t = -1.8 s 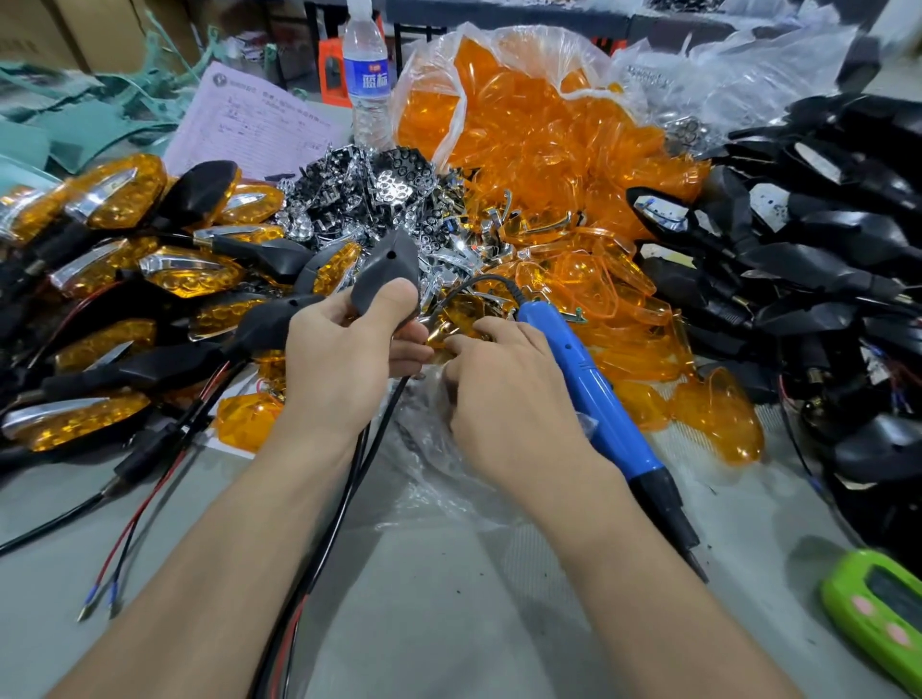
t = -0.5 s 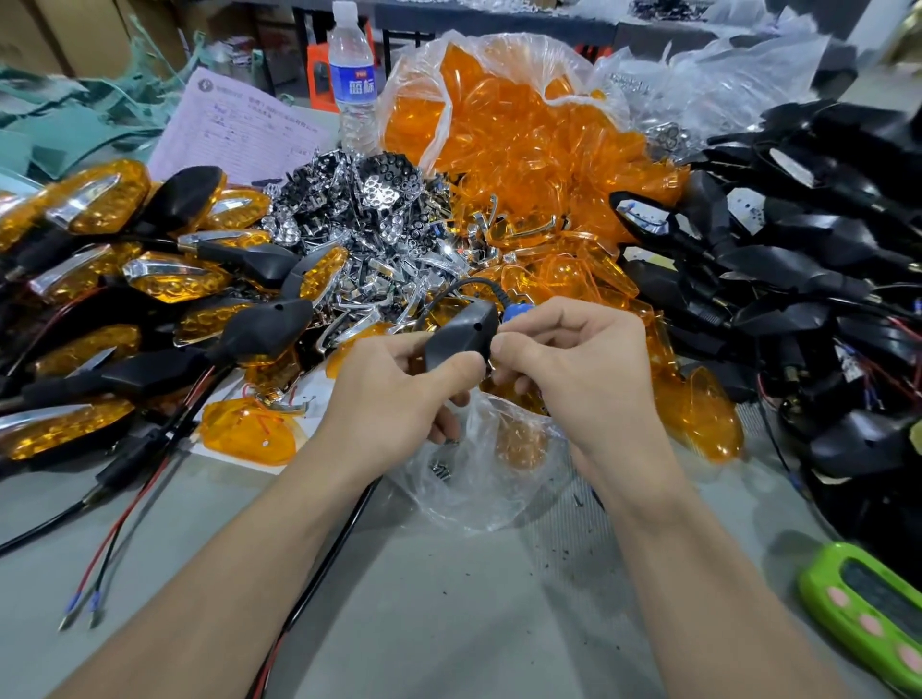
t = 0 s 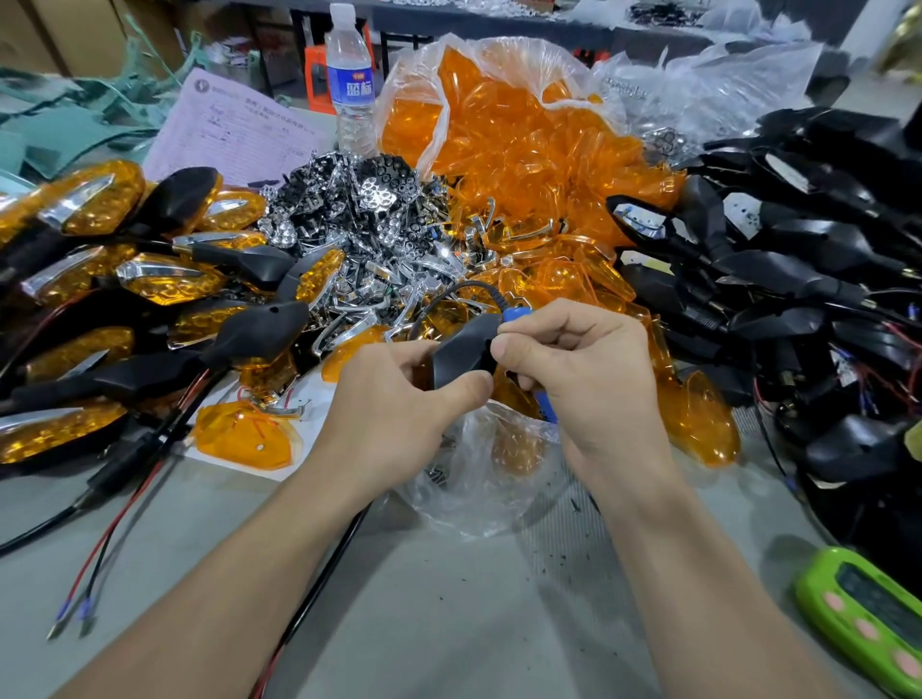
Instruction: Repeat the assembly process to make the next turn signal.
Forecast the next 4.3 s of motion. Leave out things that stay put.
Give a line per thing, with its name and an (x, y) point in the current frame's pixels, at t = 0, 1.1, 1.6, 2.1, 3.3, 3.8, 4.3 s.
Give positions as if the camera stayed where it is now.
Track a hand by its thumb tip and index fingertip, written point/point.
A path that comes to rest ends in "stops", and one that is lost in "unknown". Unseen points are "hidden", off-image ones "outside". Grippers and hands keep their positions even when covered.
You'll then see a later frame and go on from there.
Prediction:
assembled black and amber turn signal: (464, 350) (376, 294) (396, 309) (418, 325) (412, 340) (412, 350) (379, 332)
blue electric screwdriver: (547, 404) (572, 416) (690, 290) (714, 280) (698, 317) (703, 332) (707, 345)
left hand: (486, 373)/(455, 397) (372, 287)/(398, 319) (399, 307)/(414, 350) (433, 335)/(425, 371) (452, 351)/(440, 336) (443, 372)/(428, 364) (413, 346)/(398, 337)
right hand: (491, 349)/(497, 339) (535, 403)/(581, 375) (657, 276)/(639, 280) (626, 300)/(633, 257) (603, 338)/(647, 287) unknown

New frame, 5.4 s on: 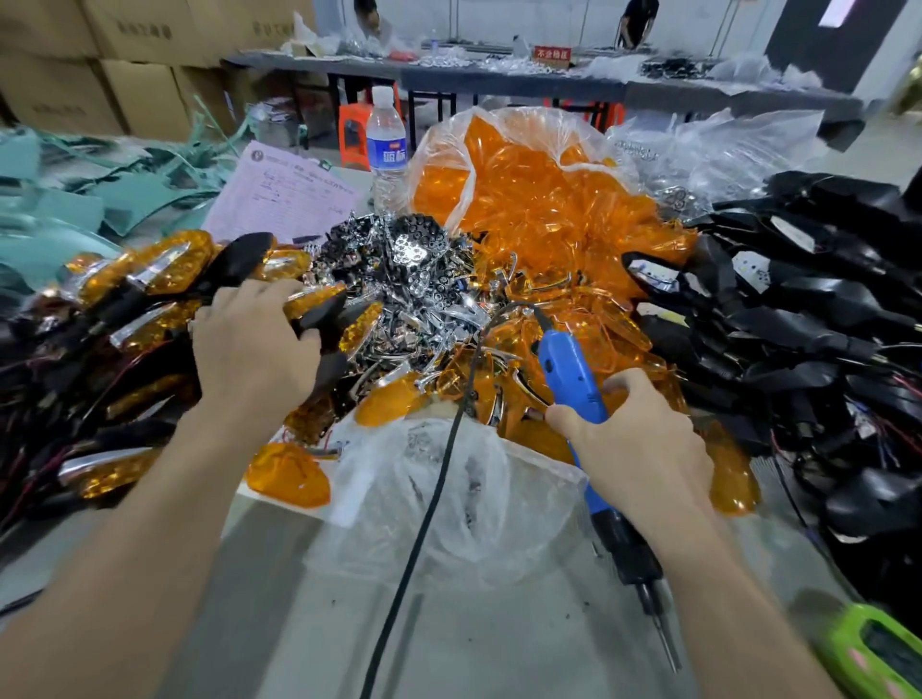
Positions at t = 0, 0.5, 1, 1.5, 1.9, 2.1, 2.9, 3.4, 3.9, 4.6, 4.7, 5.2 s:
blue electric screwdriver: (595, 450) (597, 430) (566, 397) stops
amber plastic lens: hidden hidden hidden (548, 406) (513, 407) (534, 411) (518, 522) (522, 473) (537, 425) (485, 403) (479, 407) (493, 385)
chrome trim strip: hidden hidden hidden (456, 350) (536, 351) (536, 357) (476, 492) (494, 436) (543, 363) (505, 410) (502, 414) (518, 391)
left hand: (314, 334)/(294, 290) (346, 315)/(324, 283) (399, 349)/(427, 306) (476, 342)/(484, 317) (516, 362)/(522, 344) (517, 381)/(534, 372) (436, 481)/(447, 443) (464, 443)/(465, 424) (526, 424)/(538, 395) (489, 363)/(514, 357) (485, 364)/(508, 356) (480, 379)/(500, 413)
right hand: (547, 399)/(601, 385) (549, 398)/(600, 411) (521, 432)/(500, 403) (560, 376)/(546, 381) (534, 388)/(552, 321) (548, 373)/(528, 367) (494, 466)/(476, 479) (531, 419)/(499, 429) (538, 383)/(550, 361) (507, 416)/(508, 422) (507, 416)/(523, 410) (482, 423)/(495, 355)

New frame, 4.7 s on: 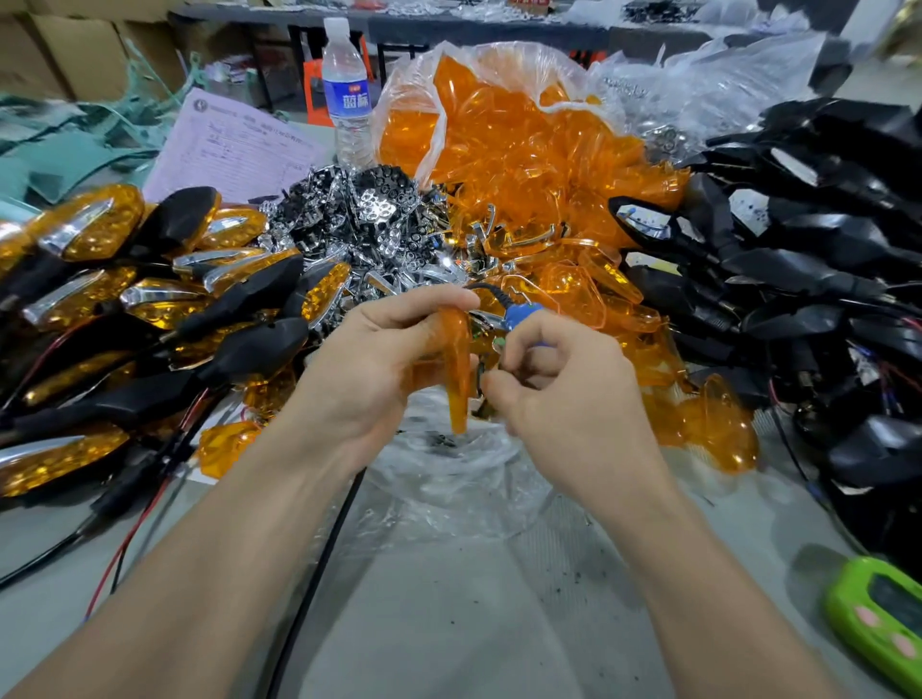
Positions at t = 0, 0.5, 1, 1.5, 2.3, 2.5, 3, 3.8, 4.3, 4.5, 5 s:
amber plastic lens: (455, 370) (471, 346) (492, 345) (484, 337) (479, 366) (479, 373) (481, 365) (493, 362) (463, 321) (467, 326) (478, 330)
chrome trim strip: (483, 378) (499, 349) (519, 372) (527, 360) (510, 381) (510, 381) (513, 379) (488, 349) (471, 329) (478, 337) (484, 341)
left hand: (460, 321)/(485, 311) (457, 340)/(480, 377) (506, 354)/(534, 300) (454, 318)/(485, 321) (481, 336)/(505, 331) (473, 337)/(495, 336) (477, 333)/(501, 328) (504, 348)/(514, 356) (449, 304)/(464, 309) (461, 314)/(477, 314) (474, 311)/(483, 311)
right hand: (489, 379)/(505, 371) (459, 389)/(471, 309) (482, 368)/(491, 334) (517, 339)/(540, 274) (501, 353)/(518, 373) (498, 358)/(515, 377) (501, 351)/(513, 371) (482, 361)/(524, 398) (478, 364)/(482, 309) (486, 372)/(484, 323) (490, 376)/(499, 332)

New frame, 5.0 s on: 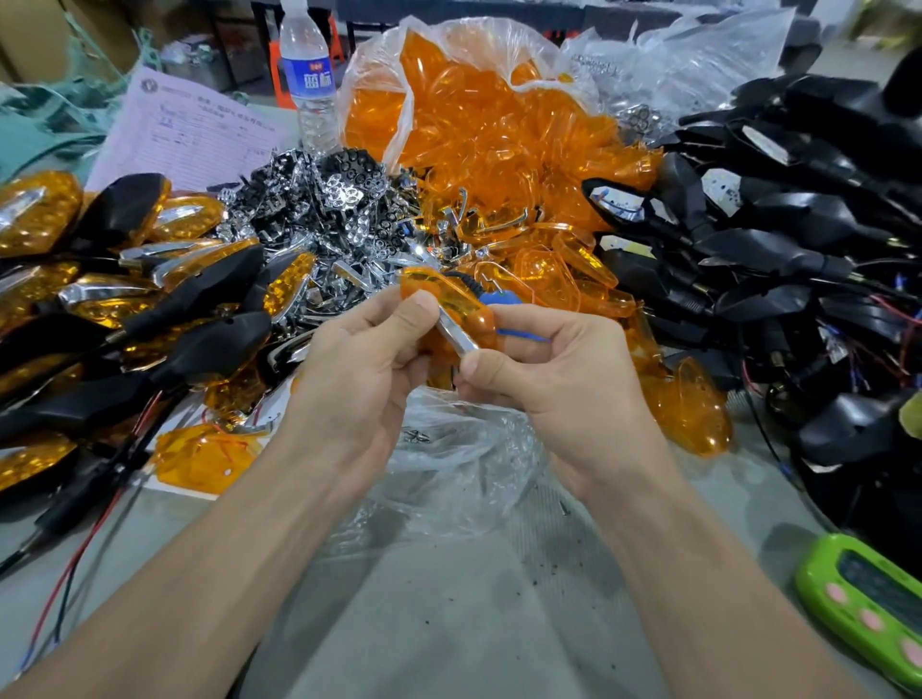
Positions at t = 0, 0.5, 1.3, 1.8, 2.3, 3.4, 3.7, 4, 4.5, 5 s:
amber plastic lens: (447, 320) (460, 314) (455, 319) (459, 326) (459, 334) (462, 331) (454, 349) (459, 369) (478, 391) (489, 399)
chrome trim strip: (454, 331) (478, 335) (491, 322) (496, 331) (493, 341) (495, 328) (493, 349) (498, 365) (496, 395) hidden
left hand: (442, 301)/(452, 300) (439, 328)/(456, 304) (472, 342)/(468, 318) (482, 361)/(474, 316) (481, 369)/(473, 332) (474, 342)/(493, 309) (479, 360)/(497, 329) (485, 399)/(499, 365) (502, 392)/(513, 366) (471, 344)/(459, 248)
right hand: (461, 368)/(469, 322) (510, 344)/(497, 283) (505, 331)/(509, 289) (501, 336)/(479, 302) (489, 343)/(472, 320) (484, 347)/(501, 297) (474, 367)/(480, 297) (482, 386)/(469, 352) (505, 412)/(512, 380) (675, 320)/(656, 268)

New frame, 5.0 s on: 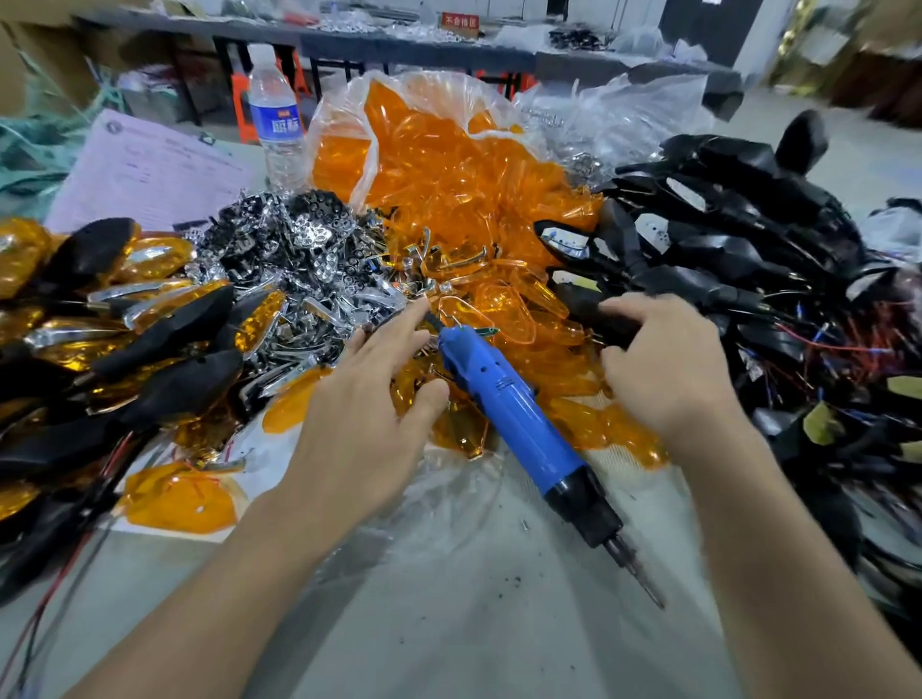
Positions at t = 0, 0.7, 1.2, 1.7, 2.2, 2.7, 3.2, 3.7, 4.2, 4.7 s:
black housing with LED board and cable: (622, 326) (634, 309) (434, 356) (385, 355) (407, 381) (420, 372) (409, 369) (304, 332) (321, 336) (391, 370)
chrome multi-hole reflector: hidden hidden hidden hidden hidden hidden hidden hidden (404, 237) (396, 327)
left hand: (437, 376)/(423, 289) (444, 374)/(438, 303) (472, 371)/(449, 305) (369, 308)/(396, 298) (400, 333)/(421, 319) (424, 353)/(432, 317) (409, 346)/(430, 322) (305, 323)/(310, 287) (320, 329)/(331, 295) (392, 352)/(412, 339)
right hand: (617, 347)/(599, 301) (636, 324)/(635, 286) (461, 341)/(446, 327) (405, 354)/(408, 362) (404, 345)/(424, 372) (418, 344)/(417, 356) (403, 349)/(415, 364) (336, 258)/(319, 231) (336, 232)/(320, 232) (410, 375)/(397, 350)

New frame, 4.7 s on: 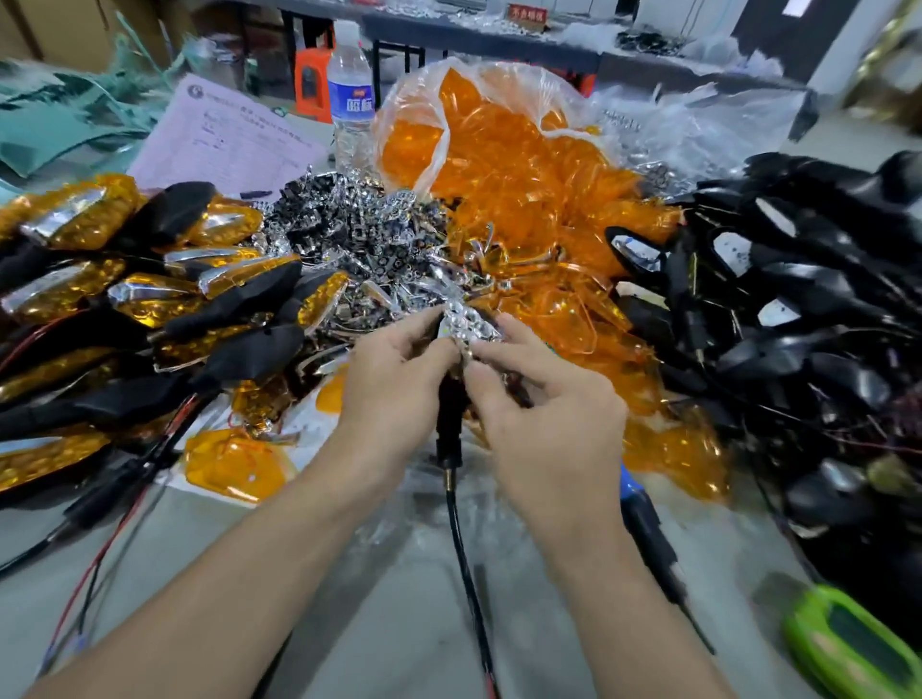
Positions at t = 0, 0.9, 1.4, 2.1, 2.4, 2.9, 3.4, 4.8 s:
amber plastic lens: (513, 438) (513, 438) (513, 438) (513, 438) (513, 438) (513, 438) (513, 438) (551, 382)
chrome trim strip: (508, 432) (508, 432) (508, 432) (508, 432) (508, 432) (508, 432) (508, 432) (568, 364)
black housing with LED board and cable: (452, 368) (466, 384) (464, 382) (479, 393) (485, 390) (484, 388) (422, 355) (455, 370)
chrome multi-hole reflector: (467, 326) (484, 383) (488, 383) (489, 386) (488, 383) (486, 380) (423, 347) (457, 363)
left hand: (455, 349)/(476, 339) (485, 355)/(499, 342) (478, 358)/(497, 336) (478, 352)/(502, 339) (485, 388)/(509, 335) (488, 384)/(519, 341) (427, 342)/(445, 315) (460, 357)/(479, 318)
right hand: (474, 376)/(465, 350) (488, 389)/(482, 370) (503, 382)/(487, 367) (497, 384)/(510, 379) (496, 378)/(501, 379) (501, 387)/(500, 359) (559, 385)/(540, 371) (527, 360)/(566, 355)

